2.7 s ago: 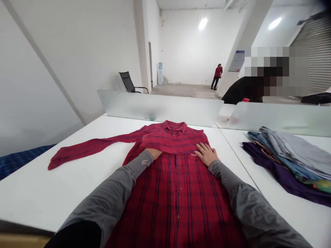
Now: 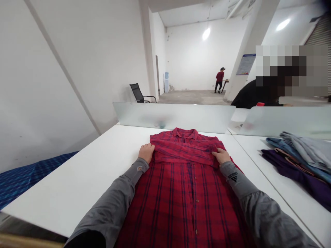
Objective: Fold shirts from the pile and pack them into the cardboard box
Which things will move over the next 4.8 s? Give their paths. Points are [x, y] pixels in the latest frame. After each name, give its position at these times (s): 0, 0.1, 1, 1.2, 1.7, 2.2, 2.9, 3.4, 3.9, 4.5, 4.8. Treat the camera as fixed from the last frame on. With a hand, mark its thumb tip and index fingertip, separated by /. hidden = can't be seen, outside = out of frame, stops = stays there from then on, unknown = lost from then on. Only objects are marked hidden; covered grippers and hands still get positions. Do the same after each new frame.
red plaid shirt: [187, 180] [188, 181] [188, 186] [188, 184] [190, 193] [190, 196] [191, 200] [197, 225] [194, 195] [188, 167] [188, 167]
right hand: [212, 150]/[211, 149] [216, 149]/[216, 147] [204, 159]/[207, 150] [203, 160]/[206, 152] outside outside outside outside [289, 190]/[275, 189] [220, 170]/[219, 162] [228, 193]/[214, 178]

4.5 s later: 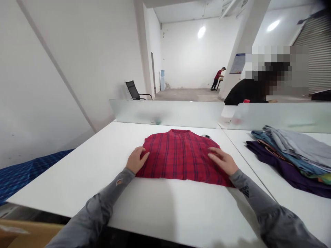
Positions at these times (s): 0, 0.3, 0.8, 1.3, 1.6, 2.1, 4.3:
red plaid shirt: [181, 157] [181, 157] [182, 159] [183, 176] [184, 174] [161, 170] [99, 218]
left hand: [149, 156]/[147, 154] [144, 173]/[155, 163] [137, 174]/[145, 168] [115, 197]/[132, 188] [183, 182]/[185, 169] [182, 216]/[182, 191] [44, 239]/[40, 222]
right hand: [209, 158]/[208, 151] [215, 178]/[204, 167] [220, 182]/[208, 172] [265, 199]/[255, 186] [227, 172]/[226, 174] [169, 153]/[167, 147] [127, 191]/[132, 183]

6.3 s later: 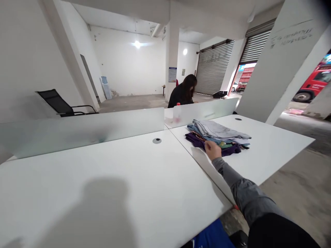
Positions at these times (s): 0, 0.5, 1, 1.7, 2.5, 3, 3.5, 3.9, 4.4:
light gray button-up shirt: [217, 130] [221, 128] [162, 157] [127, 187] [120, 192] [108, 200] [124, 174] [124, 183] [129, 181]
right hand: [206, 145]/[204, 145] [213, 129]/[216, 134] [151, 200]/[154, 203] [138, 222]/[139, 221] [150, 169]/[144, 166] unknown

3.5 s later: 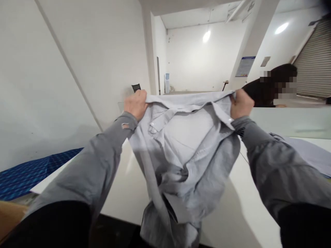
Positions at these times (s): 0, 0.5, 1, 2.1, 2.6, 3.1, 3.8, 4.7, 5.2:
light gray button-up shirt: [184, 158] [181, 165] [181, 167] [187, 168] [184, 187] [185, 192] [178, 176] [177, 168] [181, 169]
left hand: [148, 100]/[144, 96] [159, 161]/[156, 156] [115, 135]/[115, 132] [161, 174]/[167, 171] [139, 196]/[137, 188] [138, 201]/[138, 191] [163, 148]/[162, 146] [168, 143]/[166, 141] [174, 132]/[172, 133]
right hand: [229, 95]/[232, 96] [203, 186]/[197, 176] unknown

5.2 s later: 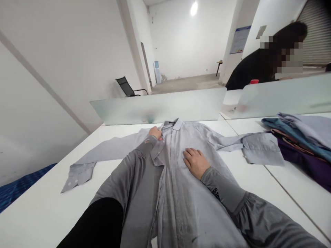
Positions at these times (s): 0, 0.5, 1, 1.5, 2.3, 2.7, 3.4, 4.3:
light gray button-up shirt: [173, 176] [174, 173] [172, 178] [175, 176] [172, 178] [171, 190] [174, 198] [173, 194]
left hand: [163, 129]/[161, 130] [160, 130]/[160, 133] [163, 140]/[164, 140] [175, 131]/[172, 132] [168, 147]/[167, 149] [162, 244]/outside outside [142, 201]/[143, 204]
right hand: [184, 159]/[182, 154] [184, 159]/[182, 154] [188, 155]/[185, 150] [197, 149]/[195, 149] [192, 153]/[189, 148] [184, 169]/[183, 160] [179, 203]/[173, 189] [175, 181]/[167, 182]

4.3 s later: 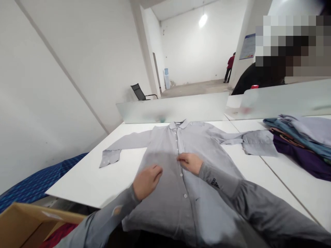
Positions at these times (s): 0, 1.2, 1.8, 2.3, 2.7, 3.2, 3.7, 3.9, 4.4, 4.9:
light gray button-up shirt: [182, 171] [181, 166] [181, 167] [181, 166] [182, 166] [181, 166] [181, 167] [181, 166] [182, 164] [182, 168]
left hand: [160, 171]/[161, 175] [176, 133]/[174, 134] [176, 133]/[174, 133] [175, 133]/[174, 133] [180, 133]/[178, 127] [165, 132]/[165, 130] [152, 131]/[151, 130] [150, 128]/[149, 127] [181, 138]/[180, 133] [175, 159]/[175, 161]
right hand: [184, 163]/[177, 164] [187, 156]/[182, 156] [186, 157]/[182, 157] [186, 157]/[181, 156] [186, 157]/[181, 157] [186, 157]/[182, 157] [186, 157]/[182, 157] [186, 157]/[182, 157] [186, 156]/[181, 156] [189, 184]/[182, 176]

